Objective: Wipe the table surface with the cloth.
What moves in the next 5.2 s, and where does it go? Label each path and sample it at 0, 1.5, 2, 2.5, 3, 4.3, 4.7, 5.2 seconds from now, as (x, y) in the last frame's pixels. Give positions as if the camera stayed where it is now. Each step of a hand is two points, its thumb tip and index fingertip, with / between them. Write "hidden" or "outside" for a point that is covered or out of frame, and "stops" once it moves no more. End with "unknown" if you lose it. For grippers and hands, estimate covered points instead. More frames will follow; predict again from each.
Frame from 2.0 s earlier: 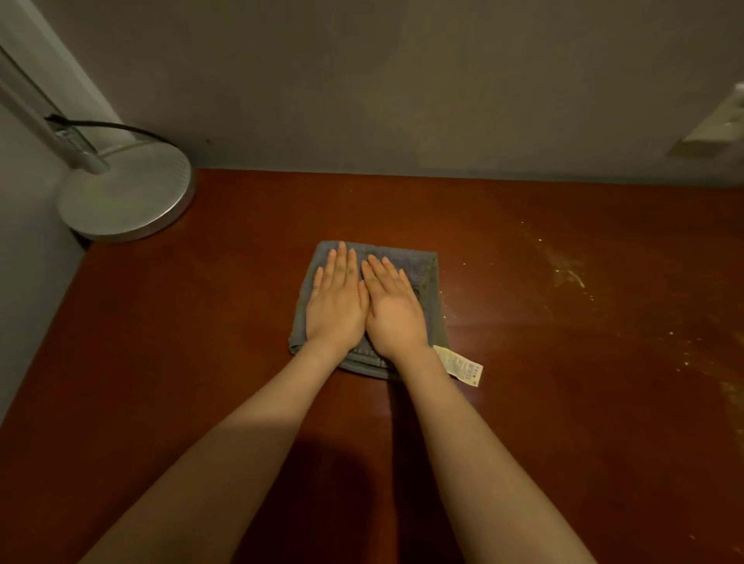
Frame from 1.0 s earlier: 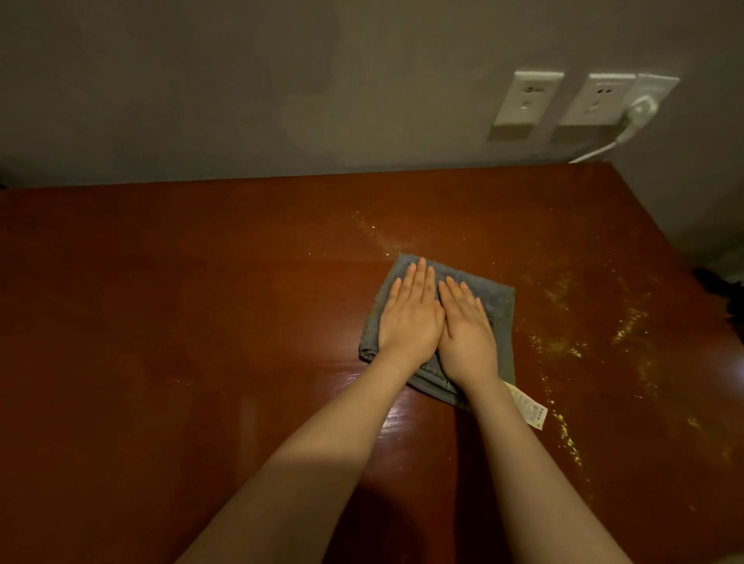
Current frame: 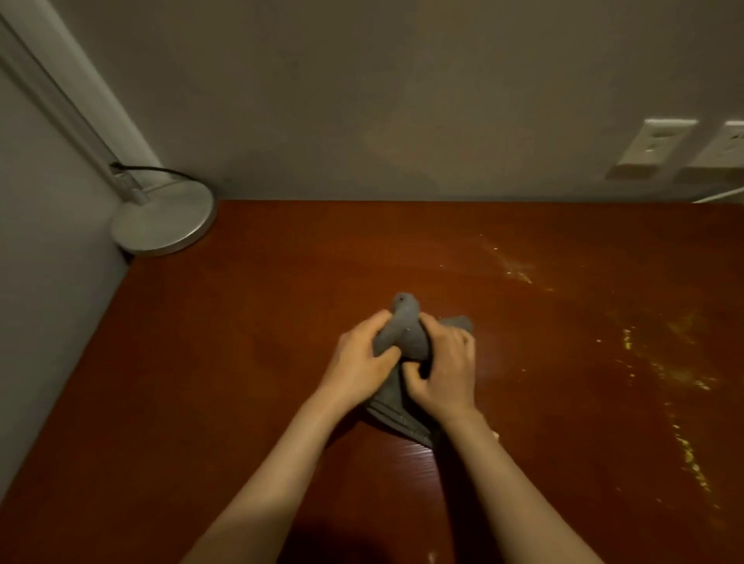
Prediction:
gray cloth with white tag: (407, 361) (490, 384) (612, 394) (431, 362) (508, 352) (528, 436) (625, 455) (400, 447)
left hand: (392, 350)/(399, 337) (460, 375)/(477, 331) (608, 349)/(608, 340) (415, 313)/(438, 300) (508, 317)/(507, 309) (516, 387)/(523, 379) (631, 410)/(641, 395) (392, 394)/(403, 385)
right hand: (409, 356)/(421, 309) (472, 386)/(468, 347) (613, 373)/(627, 346) (425, 345)/(441, 316) (499, 371)/(515, 338) (531, 434)/(533, 408) (632, 457)/(643, 428) (411, 443)/(417, 398)

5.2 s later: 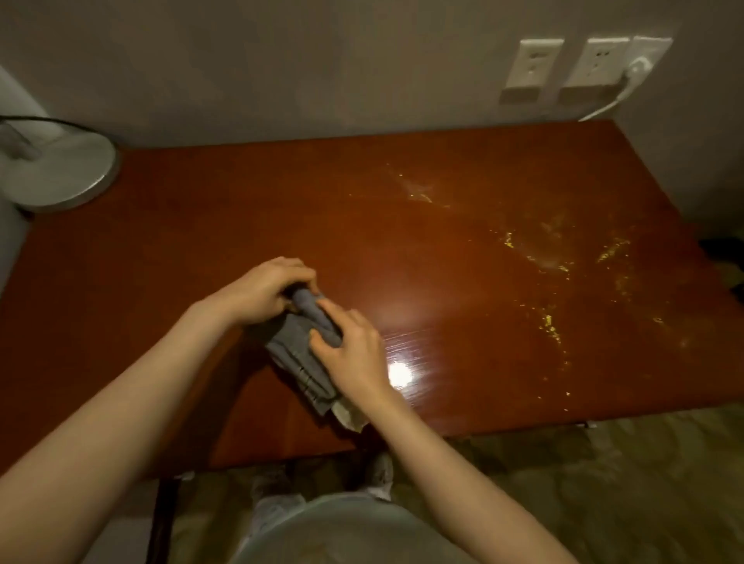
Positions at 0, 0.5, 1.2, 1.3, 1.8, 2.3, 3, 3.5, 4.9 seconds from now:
gray cloth with white tag: (307, 340) (306, 382) (423, 368) (363, 386) (248, 457) (359, 426) (496, 358) (246, 249) (142, 173)
left hand: (299, 300)/(309, 292) (289, 335)/(312, 332) (413, 324)/(434, 320) (354, 338)/(370, 332) (234, 400)/(264, 400) (348, 377)/(367, 373) (487, 303)/(515, 293) (220, 207)/(240, 200) (140, 143)/(146, 141)
right hand: (312, 331)/(318, 297) (312, 368)/(318, 332) (436, 364)/(444, 332) (377, 373)/(383, 339) (246, 457)/(256, 423) (365, 424)/(366, 396) (507, 349)/(511, 318) (246, 232)/(245, 202) (128, 168)/(143, 142)

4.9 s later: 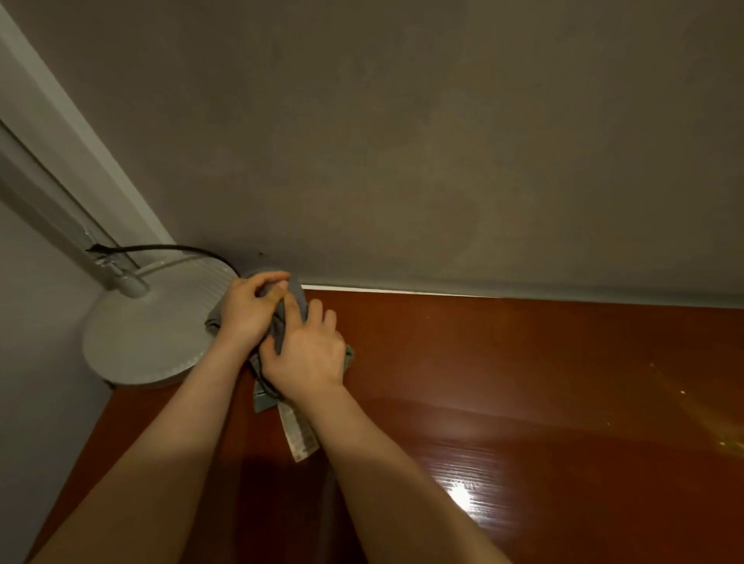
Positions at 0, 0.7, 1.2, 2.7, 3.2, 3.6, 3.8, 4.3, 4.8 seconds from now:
gray cloth with white tag: (277, 331) (373, 338) (564, 363) (488, 332) (681, 340) outside outside outside (738, 560)
left hand: (279, 285)/(285, 278) (376, 291)/(378, 282) (569, 310)/(568, 306) (484, 284)/(479, 279) (686, 300)/(681, 297) outside outside outside (731, 485)/outside
right hand: (266, 336)/(289, 291) (384, 359)/(393, 324) (594, 373)/(597, 336) (513, 327)/(512, 287) (709, 345)/(716, 307) outside outside outside outside

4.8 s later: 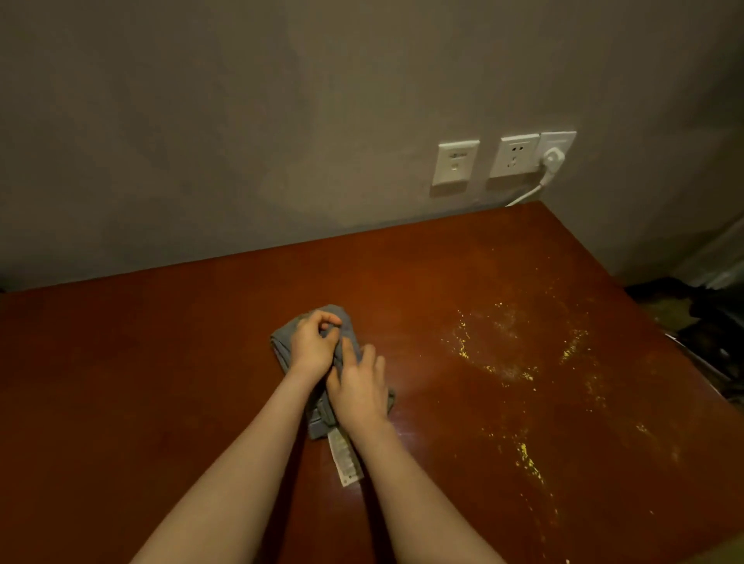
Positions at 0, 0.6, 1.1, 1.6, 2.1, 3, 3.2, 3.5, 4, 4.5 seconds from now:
gray cloth with white tag: (328, 366) (457, 342) (552, 325) (448, 377) (407, 500) (657, 436) (671, 442) (659, 472) (605, 499) (680, 446)
left hand: (332, 327)/(337, 324) (457, 308)/(463, 305) (555, 292)/(559, 286) (458, 329)/(464, 321) (402, 443)/(406, 433) (651, 392)/(648, 387) (654, 397)/(654, 387) (641, 420)/(632, 412) (575, 442)/(578, 439) (661, 401)/(650, 395)
right hand: (333, 364)/(348, 332) (466, 341)/(475, 311) (568, 328)/(572, 299) (471, 375)/(468, 337) (424, 506)/(422, 451) (682, 442)/(673, 399) (697, 448)/(678, 404) (694, 482)/(662, 432) (632, 500)/(600, 446) (702, 441)/(672, 399)

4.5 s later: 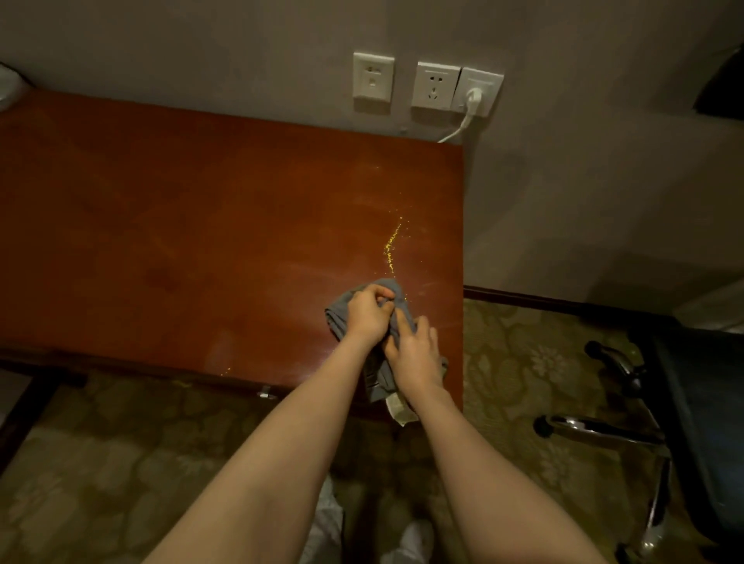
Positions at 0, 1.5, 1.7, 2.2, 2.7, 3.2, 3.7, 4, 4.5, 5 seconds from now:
gray cloth with white tag: (381, 337) (275, 363) (331, 362) (381, 362) (396, 339) (414, 307) (447, 273) (465, 255) (387, 232) (327, 255)
left hand: (387, 301)/(389, 298) (292, 326)/(292, 323) (344, 330)/(344, 327) (390, 329)/(390, 325) (399, 305)/(396, 303) (419, 276)/(417, 272) (458, 247)/(457, 245) (481, 236)/(484, 235) (401, 197)/(406, 194) (334, 229)/(337, 229)
right hand: (391, 335)/(400, 305) (286, 361)/(300, 333) (341, 363)/(355, 335) (392, 364)/(394, 337) (413, 334)/(408, 303) (427, 302)/(428, 277) (461, 276)/(467, 252) (489, 272)/(489, 244) (402, 233)/(404, 212) (342, 259)/(346, 233)

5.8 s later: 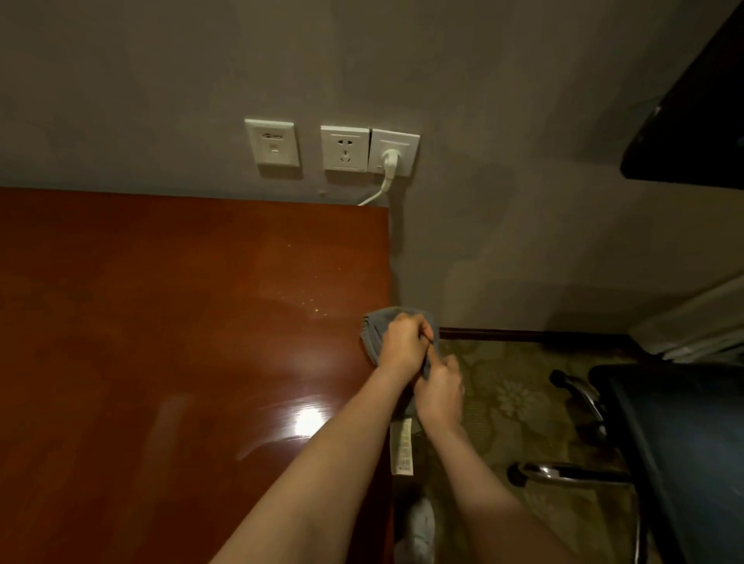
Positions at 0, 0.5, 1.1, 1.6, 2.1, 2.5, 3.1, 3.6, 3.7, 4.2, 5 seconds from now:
gray cloth with white tag: (403, 355) (353, 326) (207, 331) (220, 271) (269, 266) (318, 286) (315, 280) (252, 204) (252, 206) (276, 218) (337, 214)
left hand: (418, 337)/(426, 337) (373, 296)/(380, 297) (213, 298)/(206, 288) (226, 241)/(222, 233) (282, 236)/(279, 228) (329, 257)/(331, 245) (318, 295)/(304, 267) (240, 211)/(243, 179) (241, 215)/(247, 185) (267, 222)/(273, 196) (324, 215)/(337, 194)
right hand: (422, 373)/(427, 342) (377, 338)/(383, 302) (211, 334)/(222, 302) (228, 272)/(235, 245) (275, 266)/(289, 244) (327, 272)/(338, 266) (327, 277)/(302, 253) (270, 203)/(253, 177) (267, 203)/(248, 183) (289, 221)/(278, 205) (356, 218)/(344, 200)

